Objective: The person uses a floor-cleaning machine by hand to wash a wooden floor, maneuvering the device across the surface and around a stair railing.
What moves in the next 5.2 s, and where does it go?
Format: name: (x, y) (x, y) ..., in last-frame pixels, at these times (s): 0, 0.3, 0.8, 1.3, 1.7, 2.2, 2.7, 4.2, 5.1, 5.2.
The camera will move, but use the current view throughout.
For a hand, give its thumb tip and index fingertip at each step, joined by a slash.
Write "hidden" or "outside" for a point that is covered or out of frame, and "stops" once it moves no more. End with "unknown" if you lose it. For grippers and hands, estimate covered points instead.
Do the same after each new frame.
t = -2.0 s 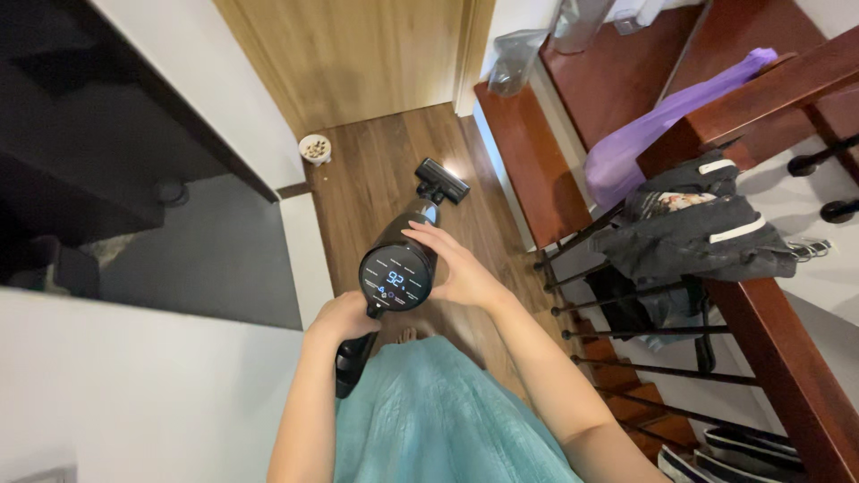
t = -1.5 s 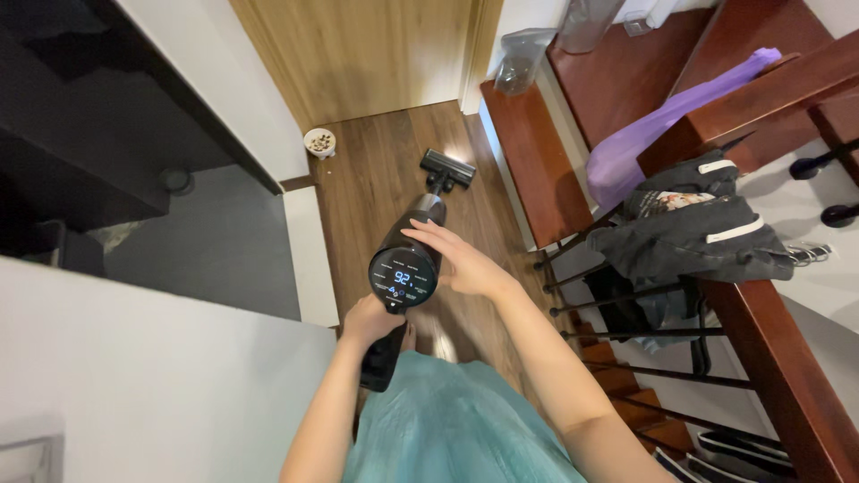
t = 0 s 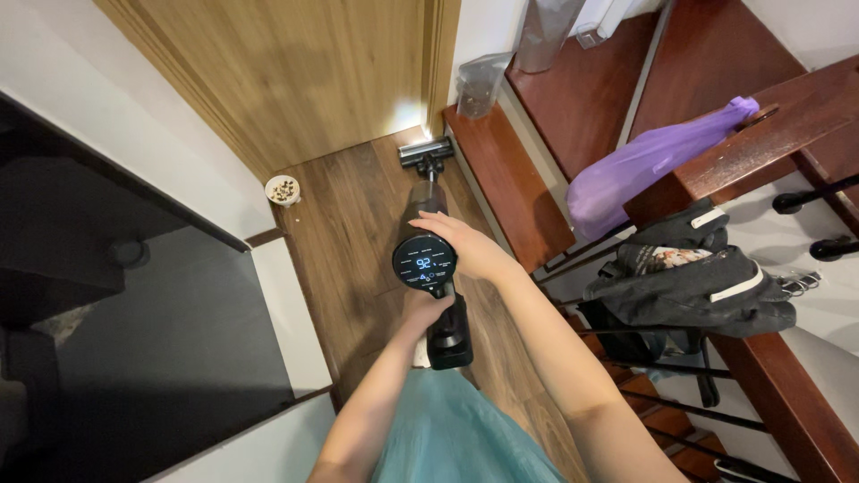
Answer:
black cordless stick vacuum cleaner: (425, 251) (428, 245) (410, 262) (394, 286) (402, 307) (395, 294) (400, 262) (405, 351) outside outside
left hand: (451, 298)/(437, 280) (459, 285)/(449, 277) (420, 319)/(411, 304) (375, 341)/(367, 323) (385, 361)/(373, 350) (415, 343)/(403, 320) (434, 306)/(424, 296) (387, 404)/(374, 379) outside outside
right hand: (435, 263)/(414, 223) (446, 255)/(419, 216) (446, 285)/(412, 239) (404, 337)/(413, 271) (413, 362)/(419, 294) (434, 328)/(395, 275) (422, 288)/(396, 242) (414, 415)/(425, 342) outside outside

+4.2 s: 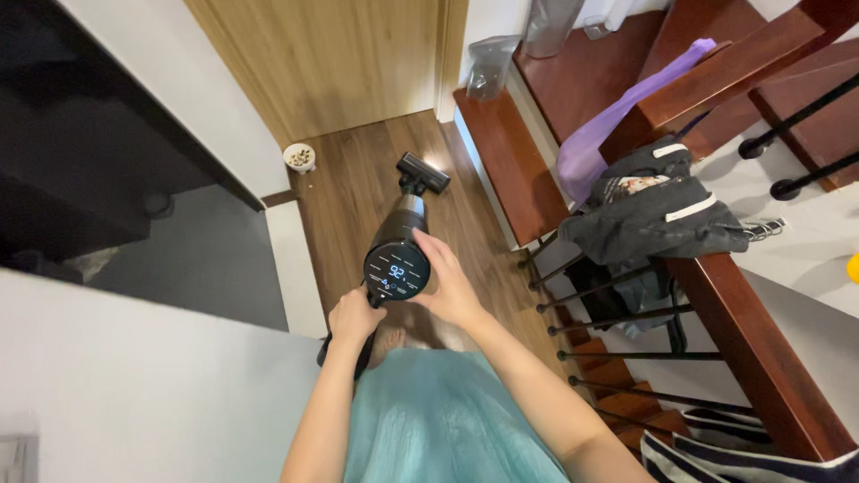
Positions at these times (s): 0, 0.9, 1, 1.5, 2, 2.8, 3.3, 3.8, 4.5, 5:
black cordless stick vacuum cleaner: (399, 256) (380, 391) (378, 410) (386, 404) (404, 357) (438, 307) (451, 299) (444, 309) (419, 385) (397, 403)
left hand: (381, 311)/(371, 291) (370, 450)/(356, 434) (369, 468)/(353, 449) (336, 450)/(332, 417) (355, 398)/(357, 365) (389, 340)/(391, 310) (403, 331)/(405, 303) (398, 345)/(399, 315) (379, 429)/(375, 396) (333, 431)/(343, 403)
right hand: (403, 300)/(415, 233) (397, 459)/(391, 380) outside/(391, 401) (385, 473)/(417, 393) (400, 411)/(435, 350) (428, 351)/(468, 301) (440, 342)/(483, 294) (437, 355)/(475, 302) (419, 447)/(452, 377) (389, 470)/(442, 401)

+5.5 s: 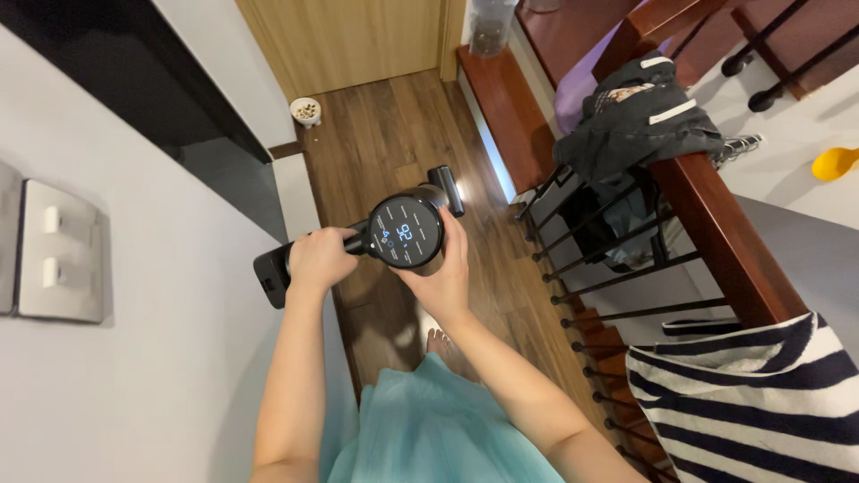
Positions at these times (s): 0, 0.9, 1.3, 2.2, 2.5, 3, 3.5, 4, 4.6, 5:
black cordless stick vacuum cleaner: (404, 229) (433, 216) (430, 218) (395, 288) (408, 294) (444, 286) (458, 279) (457, 288) (451, 352) (457, 422)
left hand: (344, 255)/(355, 237) (388, 249)/(394, 226) (385, 253)/(389, 231) (353, 335)/(350, 305) (345, 324)/(356, 298) (373, 306)/(389, 284) (400, 302)/(407, 277) (405, 321)/(408, 294) (405, 394)/(403, 363) (410, 463)/(406, 428)
right hand: (394, 264)/(445, 208) (425, 247)/(468, 192) (421, 249)/(461, 194) (396, 335)/(429, 262) (400, 341)/(455, 278) (429, 328)/(493, 275) (449, 316)/(506, 267) (452, 332)/(498, 277) (460, 411)/(497, 344) outside/(507, 428)

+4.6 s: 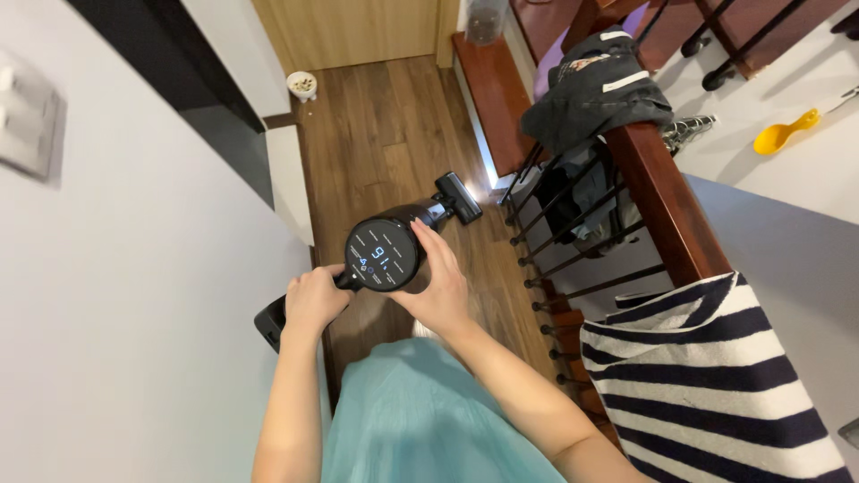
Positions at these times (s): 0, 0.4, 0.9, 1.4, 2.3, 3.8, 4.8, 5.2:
black cordless stick vacuum cleaner: (384, 250) (382, 306) (386, 370) (437, 444) outside outside outside outside
left hand: (346, 295)/(347, 272) (344, 353)/(345, 325) (379, 440)/(363, 421) outside/(409, 470) outside outside outside outside
right hand: (381, 288)/(414, 224) (384, 358)/(413, 288) (400, 443)/(414, 382) outside/(420, 469) outside outside outside outside

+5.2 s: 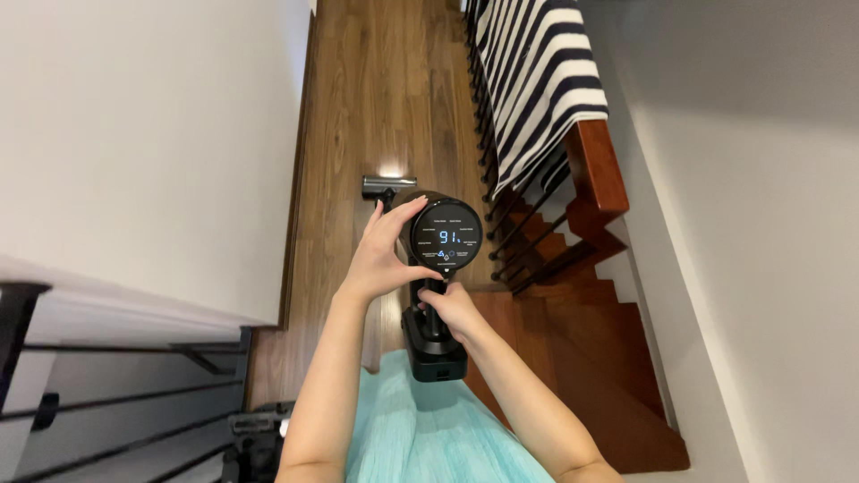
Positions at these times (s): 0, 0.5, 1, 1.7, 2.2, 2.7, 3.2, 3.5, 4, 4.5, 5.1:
black cordless stick vacuum cleaner: (440, 239) (447, 289) (436, 307) (428, 401) (405, 464) outside outside outside outside outside (437, 421)
left hand: (438, 279)/(423, 202) (453, 341)/(428, 268) (441, 364)/(412, 290) (426, 482)/(395, 395) outside/(357, 473) outside outside outside outside outside outside/(414, 453)
right hand: (420, 292)/(419, 289) (432, 337)/(432, 328) (423, 353)/(423, 341) (410, 441)/(413, 410) outside/(428, 444) outside/(426, 468) outside outside outside outside (439, 442)/(445, 416)

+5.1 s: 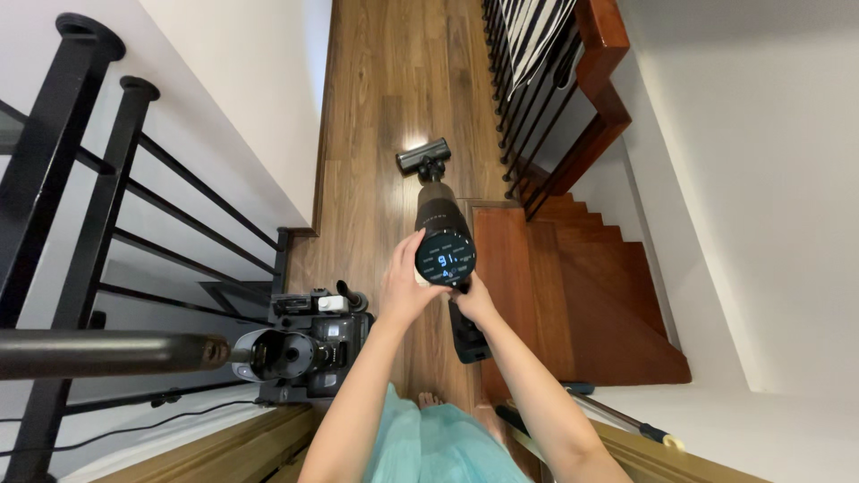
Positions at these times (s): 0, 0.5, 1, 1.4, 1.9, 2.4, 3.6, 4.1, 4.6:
black cordless stick vacuum cleaner: (444, 247) (434, 278) (438, 330) (483, 338) (500, 322) (503, 311) (504, 282) (492, 273) (490, 291)
left hand: (451, 288)/(422, 230) (433, 326)/(400, 263) (422, 386)/(397, 317) (457, 394)/(467, 320) (485, 373)/(485, 303) (492, 361)/(492, 293) (498, 330)/(487, 265) (485, 318)/(475, 256) (480, 337)/(468, 271)
right hand: (449, 290)/(454, 270) (444, 324)/(458, 291) (443, 377)/(458, 351) (458, 373)/(464, 361) (477, 360)/(482, 349) (482, 350)/(486, 338) (490, 323)/(496, 312) (480, 313)/(486, 303) (480, 330)/(487, 319)

